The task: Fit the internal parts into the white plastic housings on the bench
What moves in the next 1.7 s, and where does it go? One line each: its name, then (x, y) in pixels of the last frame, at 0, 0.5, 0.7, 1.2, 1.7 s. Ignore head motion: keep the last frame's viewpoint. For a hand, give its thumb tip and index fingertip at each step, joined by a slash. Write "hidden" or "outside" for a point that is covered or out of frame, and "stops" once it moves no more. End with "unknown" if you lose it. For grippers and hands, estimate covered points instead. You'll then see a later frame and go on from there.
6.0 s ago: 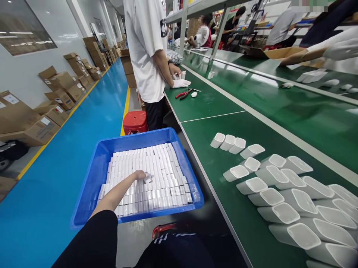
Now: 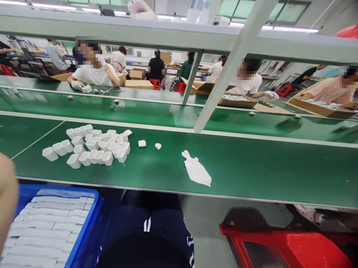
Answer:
white plug insert with metal prongs: (142, 144) (142, 144) (142, 144) (142, 144) (164, 139)

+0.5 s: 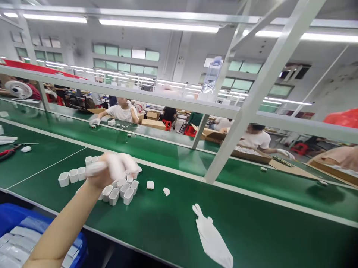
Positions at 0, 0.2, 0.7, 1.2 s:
white plug insert with metal prongs: (150, 185) (150, 185) (150, 185) (173, 185)
left hand: (133, 162)/(134, 165) (143, 167)/(145, 165) (140, 166)/(140, 166) (160, 183)/(161, 180)

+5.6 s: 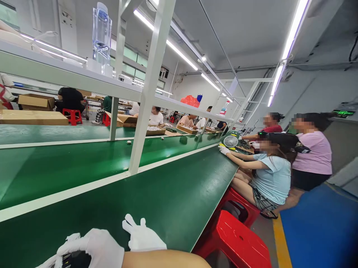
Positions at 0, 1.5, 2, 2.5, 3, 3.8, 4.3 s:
white plastic housing: hidden hidden outside (51, 266) (49, 267) outside outside
white plug insert with metal prongs: hidden hidden (72, 245) (62, 248) (64, 245) (53, 264) outside
right hand: outside outside/(56, 267) (66, 248)/(71, 236) (60, 246)/(68, 230) (65, 238)/(67, 228) outside/(49, 252) outside/(47, 255)

